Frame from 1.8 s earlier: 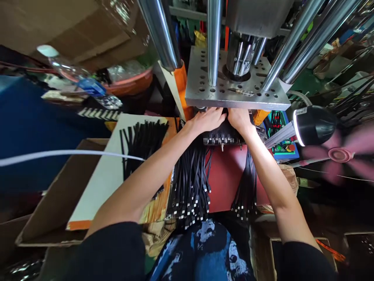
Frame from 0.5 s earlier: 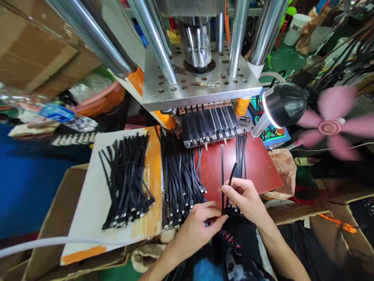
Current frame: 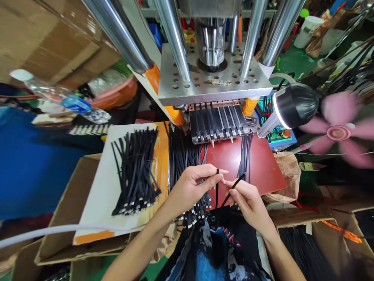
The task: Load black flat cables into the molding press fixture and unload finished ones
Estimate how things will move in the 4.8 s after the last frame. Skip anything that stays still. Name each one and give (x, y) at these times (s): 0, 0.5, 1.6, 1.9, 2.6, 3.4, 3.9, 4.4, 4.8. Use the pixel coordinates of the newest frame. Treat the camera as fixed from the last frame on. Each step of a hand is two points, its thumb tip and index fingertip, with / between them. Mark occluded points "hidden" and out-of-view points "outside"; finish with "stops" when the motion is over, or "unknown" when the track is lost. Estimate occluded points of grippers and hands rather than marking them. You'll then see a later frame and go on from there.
pair of black flat cables: (223, 189) (218, 182) (222, 122) (224, 122) (226, 125) (226, 120) stops
pair of black flat cables: hidden hidden hidden hidden hidden hidden (235, 172) (232, 186) (228, 177)
left hand: (226, 175)/(223, 188) (229, 168)/(225, 172) (222, 142)/(228, 133) (229, 145)/(230, 130) (222, 108)/(221, 106) (211, 174)/(207, 184) (238, 207)/(229, 215) (236, 172)/(235, 181) (235, 157)/(229, 166)
right hand: (229, 191)/(218, 187) (217, 178)/(221, 189) (219, 112)/(225, 120) (225, 112)/(224, 110) (225, 101)/(223, 103) (246, 170)/(248, 177) (229, 194)/(234, 200) (230, 189)/(226, 194) (223, 189)/(228, 199)

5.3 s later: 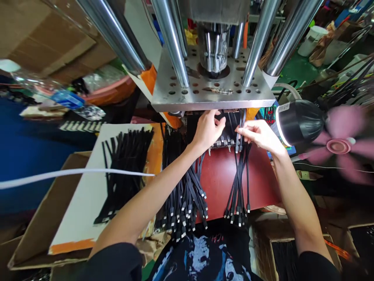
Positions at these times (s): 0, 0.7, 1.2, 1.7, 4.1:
left hand: (224, 120)/(226, 116) (236, 150)/(239, 137) (240, 139)/(236, 124) (233, 117)/(230, 112) unknown
right hand: (236, 130)/(242, 138) (233, 119)/(234, 117) (242, 122)/(233, 115) (241, 114)/(234, 109) (292, 199)/(284, 200)

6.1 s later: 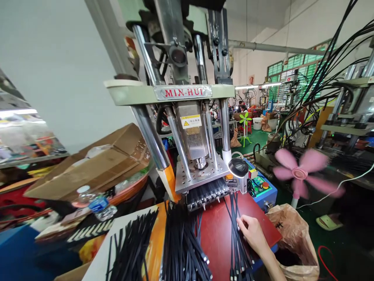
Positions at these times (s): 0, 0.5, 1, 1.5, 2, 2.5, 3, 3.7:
right hand: (237, 218)/(242, 231) (238, 218)/(242, 231) (239, 220)/(244, 232) (240, 221)/(246, 233) (241, 221)/(246, 230) (242, 221)/(248, 228) stops

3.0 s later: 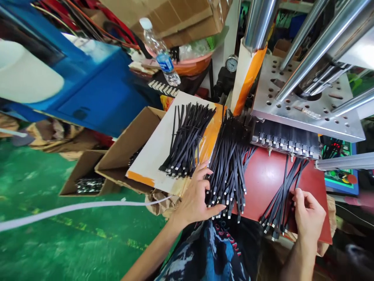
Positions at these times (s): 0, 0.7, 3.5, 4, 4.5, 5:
bunch of molded black flat cables: hidden hidden (280, 216) (267, 212) (244, 233) (186, 148)
black plastic molding runner: hidden hidden (319, 216) outside hidden hidden
left hand: (224, 202)/(212, 189) (220, 194)/(206, 192) (264, 245)/(288, 233) (283, 262)/(267, 266) outside (173, 185)/(181, 170)
right hand: (296, 190)/(292, 192) (296, 190)/(291, 192) (347, 228)/(331, 225) outside (267, 235)/(244, 213) (174, 130)/(184, 131)

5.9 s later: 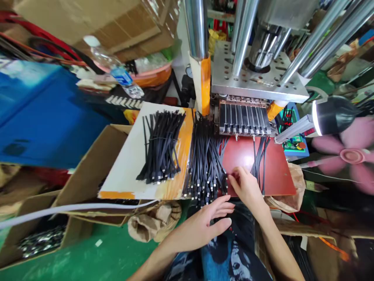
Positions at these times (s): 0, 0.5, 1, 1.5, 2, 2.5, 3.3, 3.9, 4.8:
pair of black flat cables: hidden hidden (255, 173) (253, 166) (248, 171) (245, 166) (226, 123) (222, 116) (225, 118)
left hand: (229, 224)/(232, 199) (231, 178)/(237, 186) (255, 191)/(254, 200) (253, 179)/(259, 190) (247, 165)/(247, 163) (249, 156)/(246, 167) (222, 106)/(223, 107) (222, 132)/(227, 127) (229, 142)/(232, 127)
right hand: (230, 174)/(230, 176) (247, 215)/(253, 224) (260, 195)/(258, 204) (253, 235)/(252, 240) (241, 177)/(236, 185) (242, 167)/(238, 172) (230, 116)/(234, 126) (222, 108)/(229, 115) (237, 121)/(229, 116)

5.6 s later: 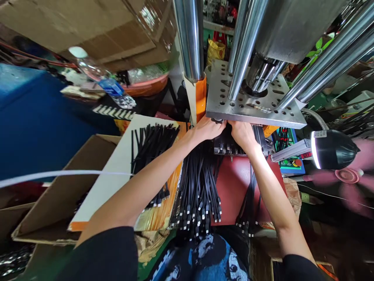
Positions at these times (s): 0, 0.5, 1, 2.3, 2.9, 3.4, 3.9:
pair of black flat cables: hidden hidden hidden (239, 210) (240, 208) (243, 171) (237, 139)
left hand: (225, 122)/(224, 121) (218, 159)/(224, 149) (201, 177)/(198, 186) (245, 192)/(247, 197) (256, 200)/(248, 204) (233, 133)/(231, 135) (228, 156)/(235, 149)
right hand: (235, 124)/(227, 120) (235, 150)/(226, 140) (263, 192)/(264, 195) (241, 210)/(231, 209) (239, 199)/(236, 209) (239, 182)/(248, 193) (233, 128)/(236, 136)

